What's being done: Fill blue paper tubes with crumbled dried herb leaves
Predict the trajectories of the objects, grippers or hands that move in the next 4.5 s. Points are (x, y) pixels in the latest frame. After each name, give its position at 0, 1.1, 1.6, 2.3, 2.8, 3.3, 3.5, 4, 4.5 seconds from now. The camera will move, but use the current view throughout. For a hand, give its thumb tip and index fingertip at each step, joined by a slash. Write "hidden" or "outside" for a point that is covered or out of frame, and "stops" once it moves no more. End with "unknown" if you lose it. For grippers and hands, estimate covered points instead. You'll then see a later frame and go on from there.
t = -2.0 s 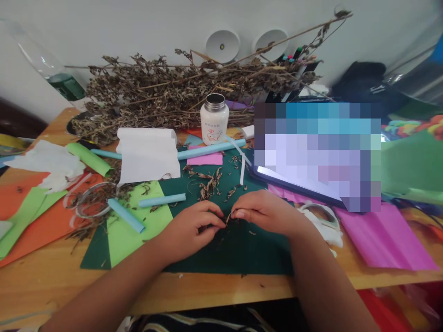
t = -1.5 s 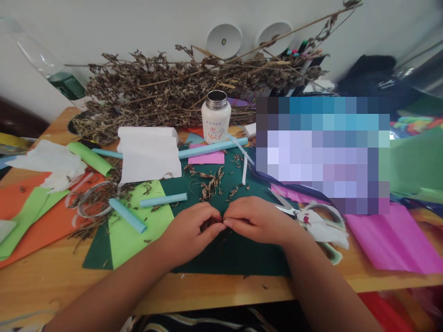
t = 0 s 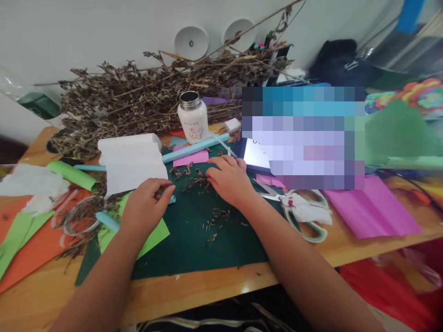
small dried herb sprig: hidden (217, 178) (211, 187) (222, 181) (216, 187) (198, 198) (141, 170) hidden hidden
small dried herb sprig: hidden hidden hidden hidden hidden hidden hidden (192, 183) (190, 192)
left hand: (173, 188)/(171, 185) (173, 192)/(174, 200) (202, 215)/(201, 202) (176, 196)/(167, 215) (196, 210)/(207, 208) (187, 202)/(188, 210) (146, 177)/(147, 180) (172, 184)/(165, 165) (185, 194)/(187, 190)
right hand: (212, 177)/(209, 178) (228, 178)/(221, 184) (224, 183)/(219, 188) (233, 176)/(224, 183) (229, 178)/(222, 184) (207, 194)/(204, 189) (212, 178)/(212, 172) (204, 181)/(202, 181) (194, 196)/(188, 191)

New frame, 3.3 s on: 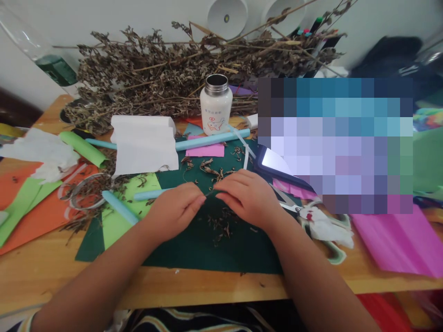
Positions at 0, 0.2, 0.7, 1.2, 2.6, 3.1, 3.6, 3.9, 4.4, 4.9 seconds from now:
small dried herb sprig: (210, 194) (152, 153) hidden hidden hidden hidden hidden hidden hidden hidden
small dried herb sprig: hidden hidden (204, 176) (201, 186) (204, 193) (236, 182) (231, 185) (212, 191) (200, 193) hidden
left hand: (198, 196)/(196, 204) (156, 162)/(156, 166) (183, 174)/(178, 152) (197, 187)/(198, 183) (208, 201)/(201, 195) (174, 184)/(161, 203) (217, 229)/(228, 205) (205, 205)/(204, 197) (192, 195)/(189, 208) (136, 154)/(109, 130)
right hand: (220, 192)/(216, 186) (227, 175)/(227, 168) (217, 177)/(214, 176) (206, 191)/(199, 184) (209, 197)/(212, 200) (253, 179)/(248, 184) (242, 184)/(240, 187) (221, 200)/(223, 204) (230, 194)/(230, 197) (247, 170)/(243, 165)

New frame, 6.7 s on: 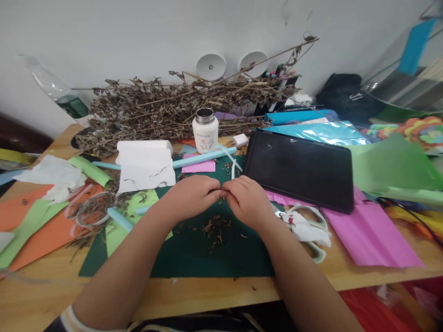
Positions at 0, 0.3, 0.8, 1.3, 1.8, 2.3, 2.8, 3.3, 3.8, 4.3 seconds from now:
left hand: (224, 194)/(213, 201) (220, 190)/(203, 200) (213, 203)/(215, 205) (215, 203)/(214, 197) (213, 201)/(211, 204) (223, 235)/(221, 230) (208, 200)/(202, 212) (220, 235)/(222, 239) (215, 204)/(217, 199) (198, 192)/(191, 202)
right hand: (226, 192)/(223, 194) (235, 192)/(231, 196) (237, 186)/(236, 189) (225, 187)/(214, 183) (221, 200)/(219, 203) (235, 190)/(234, 193) (222, 205)/(220, 209) (234, 191)/(234, 195) (216, 214)/(219, 218) (225, 198)/(224, 203)

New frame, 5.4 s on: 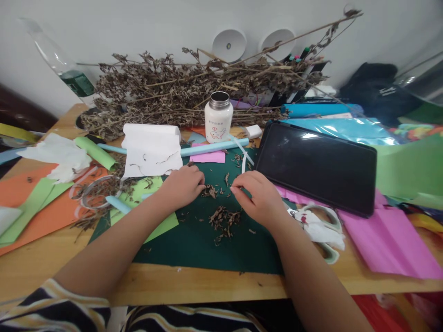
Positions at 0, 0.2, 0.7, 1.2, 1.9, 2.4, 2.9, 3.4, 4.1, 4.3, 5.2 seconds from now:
small dried herb sprig: (209, 191) (211, 186) (223, 191) (257, 185) (250, 183) (238, 188) (226, 193) (229, 194) (229, 192) (227, 194) hidden
left hand: (206, 185)/(201, 186) (204, 181)/(201, 185) (223, 200)/(214, 206) (229, 206)/(219, 216) (186, 158)/(177, 154) (231, 191)/(222, 201) (232, 191)/(222, 197) (228, 192)/(222, 197) (227, 195)/(226, 195) (226, 200)/(230, 189) (208, 172)/(203, 178)
right hand: (234, 188)/(232, 190) (233, 188)/(231, 190) (217, 199)/(230, 205) (245, 181)/(252, 198) (236, 184)/(246, 203) (220, 201)/(220, 215) (227, 196)/(236, 210) (232, 194)/(247, 209) (233, 196)/(232, 200) (226, 198)/(236, 206) (244, 180)/(242, 187)

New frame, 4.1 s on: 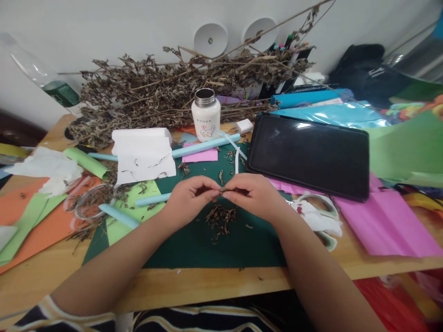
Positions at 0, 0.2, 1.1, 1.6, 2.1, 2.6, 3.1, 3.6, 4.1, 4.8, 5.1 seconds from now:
small dried herb sprig: hidden hidden hidden hidden hidden (186, 163) (217, 189) (216, 197) (219, 198) (205, 174) (208, 175)
left hand: (219, 193)/(218, 193) (219, 198)/(222, 187) (200, 172)/(195, 178) (183, 170)/(188, 167) (178, 168)/(181, 154) (184, 167)/(184, 164) (213, 191)/(210, 191) (213, 199)/(206, 207) (220, 199)/(205, 211) (194, 175)/(184, 189) (194, 175)/(189, 190)
right hand: (225, 194)/(225, 198) (219, 197)/(229, 204) (236, 176)/(236, 184) (226, 175)/(223, 179) (224, 189)/(230, 193) (222, 189)/(218, 187) (213, 195)/(213, 186) (209, 205)/(220, 200) (220, 206)/(232, 207) (222, 202)/(220, 201) (225, 194)/(219, 191)

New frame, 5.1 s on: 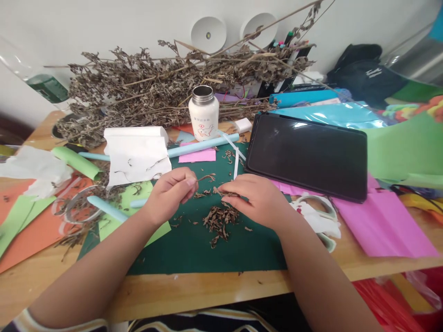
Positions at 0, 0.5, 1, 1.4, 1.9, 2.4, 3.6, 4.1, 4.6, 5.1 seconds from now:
short light blue paper tube: (139, 204) (139, 204) (139, 204) (139, 204) (148, 207) (157, 209) (190, 243) hidden hidden hidden
left hand: (191, 178)/(186, 193) (158, 150)/(135, 130) (217, 197)/(219, 198) (217, 194)/(212, 198) (178, 187)/(185, 172) (169, 211)/(168, 206) (212, 243)/(205, 237) (213, 254)/(210, 249) (205, 257)/(205, 245) (199, 249)/(199, 251)
right hand: (224, 197)/(217, 193) (238, 192)/(213, 183) (223, 193)/(228, 200) (230, 192)/(220, 196) (227, 194)/(228, 200) (220, 195)/(225, 201) (209, 229)/(202, 236) (219, 241)/(210, 246) (220, 245)/(205, 251) (221, 249)/(204, 250)

